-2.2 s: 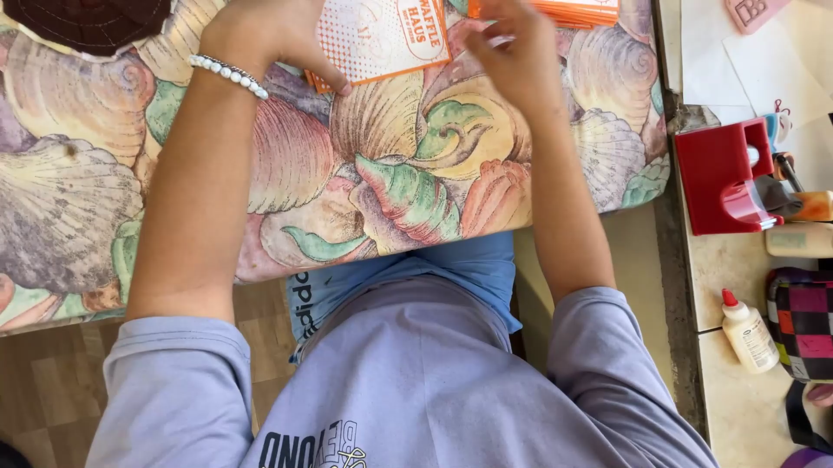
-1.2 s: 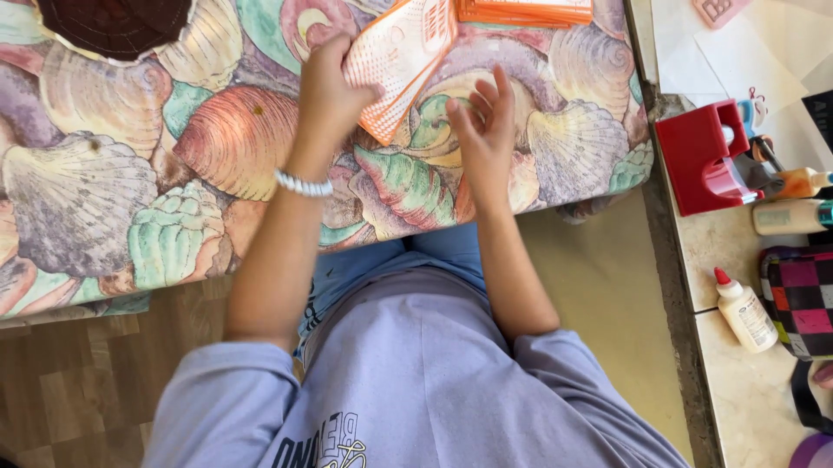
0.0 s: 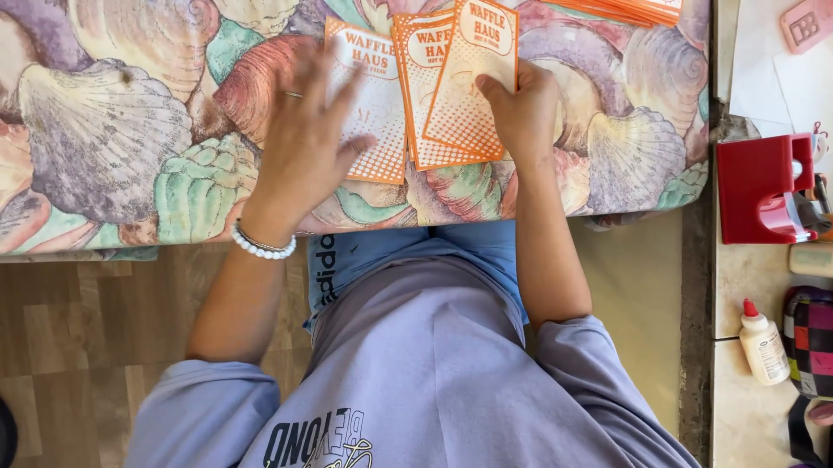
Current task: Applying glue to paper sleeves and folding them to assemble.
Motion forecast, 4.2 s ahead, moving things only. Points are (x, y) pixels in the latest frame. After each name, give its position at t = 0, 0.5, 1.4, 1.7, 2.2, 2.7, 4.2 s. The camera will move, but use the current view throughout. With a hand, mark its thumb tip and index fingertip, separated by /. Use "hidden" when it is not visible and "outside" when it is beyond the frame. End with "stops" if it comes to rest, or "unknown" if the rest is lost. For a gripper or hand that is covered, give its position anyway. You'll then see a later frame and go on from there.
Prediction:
orange and white Waffle Haus paper sleeve: (472, 78) (526, 80) (522, 87) (522, 87) (564, 83) (575, 78) (602, 74)
orange and white Waffle Haus paper sleeve: (367, 104) (368, 106) (366, 96) (346, 101) (375, 79) (375, 66) (338, 53)
orange and white Waffle Haus paper sleeve: (423, 94) (463, 87) (463, 87) (463, 87) (463, 87) (462, 66) (428, 49)
orange and white Waffle Haus paper sleeve: hidden hidden hidden hidden (496, 66) (499, 52) (513, 59)
orange and white Waffle Haus paper sleeve: hidden hidden hidden hidden (521, 66) (529, 55) (562, 44)
left hand: (379, 142)/(363, 62) (325, 152)/(322, 108) (333, 167)/(339, 160) (343, 177)/(346, 171) (355, 155)/(358, 155) (402, 154)/(429, 97) (502, 139)/(533, 114)
right hand: (481, 78)/(483, 84) (536, 80)/(585, 29) (380, 167)/(370, 160) (375, 179)/(377, 155) (487, 145)/(500, 106) (440, 146)/(439, 101) (526, 122)/(547, 71)

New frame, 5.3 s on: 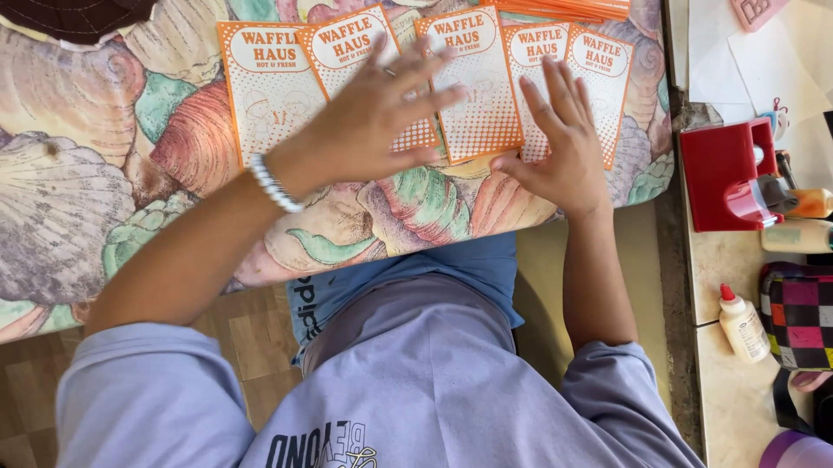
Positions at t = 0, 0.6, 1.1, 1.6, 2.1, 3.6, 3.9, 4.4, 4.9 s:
orange and white Waffle Haus paper sleeve: (592, 97) (592, 97) (592, 97) (592, 97) (592, 97) (627, 85) stops
orange and white Waffle Haus paper sleeve: (273, 96) (255, 102) (253, 93) (253, 93) (253, 93) (253, 93) (253, 93) (235, 80) (247, 81)
orange and white Waffle Haus paper sleeve: (371, 81) (353, 81) stops
orange and white Waffle Haus paper sleeve: (471, 86) (471, 86) (461, 82) (454, 80) (450, 73) (457, 77) stops
orange and white Waffle Haus paper sleeve: (539, 88) (539, 82) (539, 82) (539, 82) (539, 82) (539, 84) (560, 86) (555, 89) (562, 87)
left hand: (439, 157)/(465, 96) (317, 186)/(315, 102) (353, 173)/(361, 99) (356, 177)/(366, 98) (399, 160)/(419, 94) (522, 175)/(540, 136) (533, 148)/(555, 98) outside (353, 144)/(368, 54)
right hand: (489, 164)/(522, 77) (356, 167)/(342, 101) (427, 147)/(440, 53) (429, 144)/(453, 53) (487, 84)/(500, 28) (613, 133)/(650, 107) (606, 129)/(656, 105) (426, 152)/(445, 94) (525, 154)/(547, 104)

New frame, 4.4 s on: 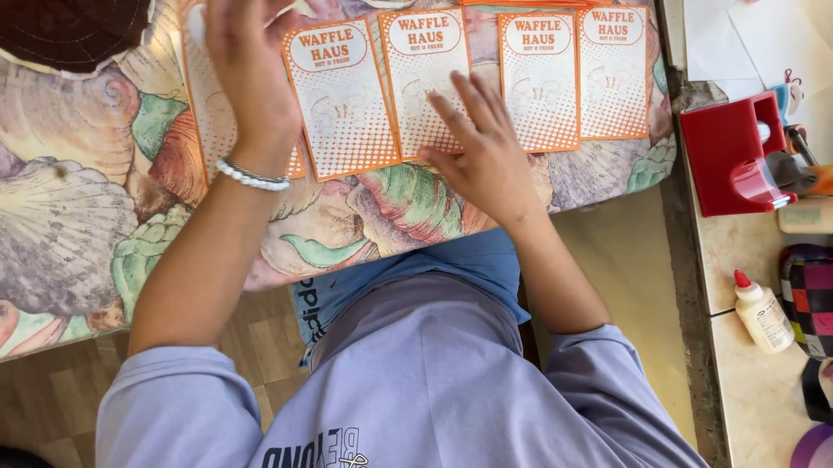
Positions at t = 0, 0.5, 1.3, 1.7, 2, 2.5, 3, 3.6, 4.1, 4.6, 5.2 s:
orange and white Waffle Haus paper sleeve: (613, 73) (613, 73) (617, 77) (613, 74) (615, 89) (715, 95) (621, 95) (590, 109) (544, 122) (567, 117) (562, 113)
orange and white Waffle Haus paper sleeve: (228, 97) (239, 97) (244, 108) stops
left hand: outside (341, 151)/(351, 63) (435, 140)/(455, 80) (462, 158)/(494, 122) (495, 167)/(529, 133) (493, 157)/(523, 125) (487, 152)/(502, 117) (499, 128)/(554, 111) (493, 152)/(529, 142) (487, 165)/(512, 149) (481, 156)/(523, 132)
right hand: (416, 154)/(430, 97) (519, 151)/(539, 99) (583, 140)/(613, 116) (620, 123)/(622, 113) (673, 137)/(670, 137) (768, 158)/(751, 159) (718, 138)/(697, 138) (614, 160)/(612, 154) (600, 160)/(598, 155) (635, 134)/(663, 116) (785, 302)/(810, 253)

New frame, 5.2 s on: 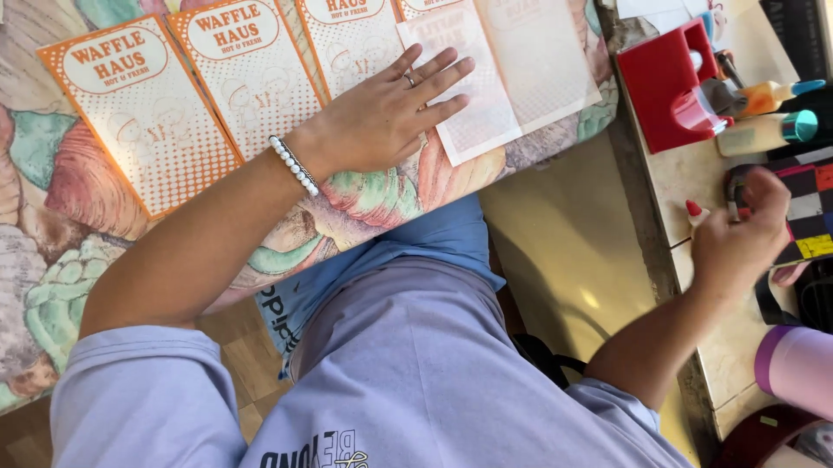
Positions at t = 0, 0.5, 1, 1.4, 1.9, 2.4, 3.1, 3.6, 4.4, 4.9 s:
white glue bottle with red cap: (705, 229) (745, 214) (725, 149) (781, 145) (526, 136) (527, 135) (563, 116) (567, 112) (581, 108) (610, 117)
left hand: (426, 130)/(465, 98) (428, 137)/(447, 125) (423, 139)/(447, 125) (428, 145)/(452, 132) (427, 157)/(446, 153) (434, 163)/(452, 152) (433, 159)/(450, 148) (434, 158)/(444, 150) stops
right hand: (733, 225)/(750, 175) (702, 225)/(733, 205) (636, 154)/(669, 134) (735, 164)/(745, 146) (492, 135)/(528, 120) (505, 135)/(541, 119) (554, 118)/(584, 120) (573, 113)/(605, 114) (591, 109)/(621, 108) (608, 112)/(638, 110)

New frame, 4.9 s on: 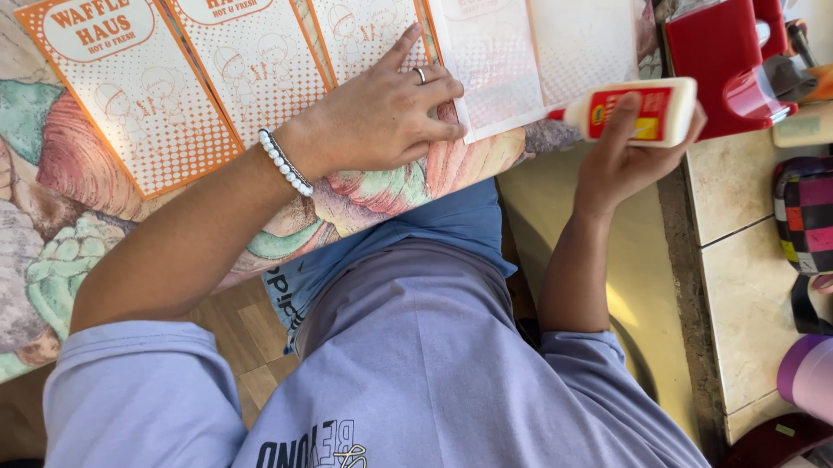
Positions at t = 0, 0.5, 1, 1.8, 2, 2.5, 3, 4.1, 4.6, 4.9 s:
orange and white Waffle Haus paper sleeve: (536, 52) (553, 60) (542, 44) (509, 34) (511, 41) (507, 34) (510, 36) (513, 40) stops
white glue bottle with red cap: (633, 113) (720, 152) (715, 150) (607, 133) (570, 136) (565, 124) (573, 121) (601, 110) (650, 91) (681, 84)
left hand: (439, 141)/(451, 136) (498, 69)/(519, 59) (529, 44)/outside (466, 84)/(497, 46) (476, 125)/(493, 63) stops
right hand: (638, 96)/(673, 94) (745, 147)/(754, 129) (741, 146)/(747, 129) (606, 117)/(620, 120) (561, 126)/(595, 124) (555, 110)/(591, 103) (563, 107)/(599, 105) (596, 96)/(630, 94) (655, 76)/(701, 68) (687, 71)/(734, 63)

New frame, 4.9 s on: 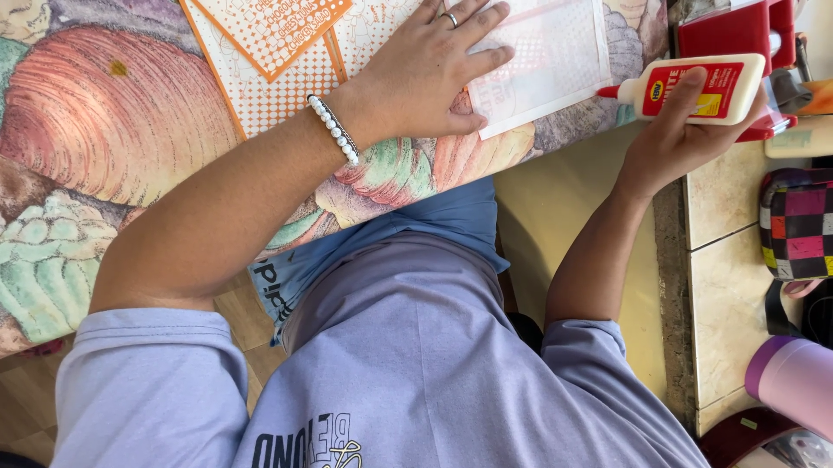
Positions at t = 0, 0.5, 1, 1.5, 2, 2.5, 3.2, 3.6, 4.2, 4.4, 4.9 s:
orange and white Waffle Haus paper sleeve: (536, 32) (537, 32) (535, 33) (529, 27) (513, 18) (562, 81) (566, 82) (448, 192) (397, 243) (398, 250) (395, 279)
white glue bottle with red cap: (695, 90) (709, 86) (708, 99) (788, 183) (730, 236) (733, 247) stops
left hand: (482, 122)/(506, 51) (484, 121)/(509, 50) (480, 123)/(508, 51) (501, 87)/(505, 17) (480, 12)/outside (554, 80)/(534, 83) (552, 87)/(559, 54) (420, 210)/(392, 154) (330, 196)/(320, 179) (330, 198)/(321, 181) (339, 198)/(338, 189)
right hand: (701, 76)/(748, 72) (719, 72)/(758, 67) (714, 88)/(762, 84) (790, 170)/(824, 169) (753, 235)/(756, 241) (805, 253)/(823, 254) (640, 116)/(729, 88) (505, 135)/(671, 46) (445, 146)/(586, 37) (447, 143)/(574, 38) (368, 188)/(382, 174)

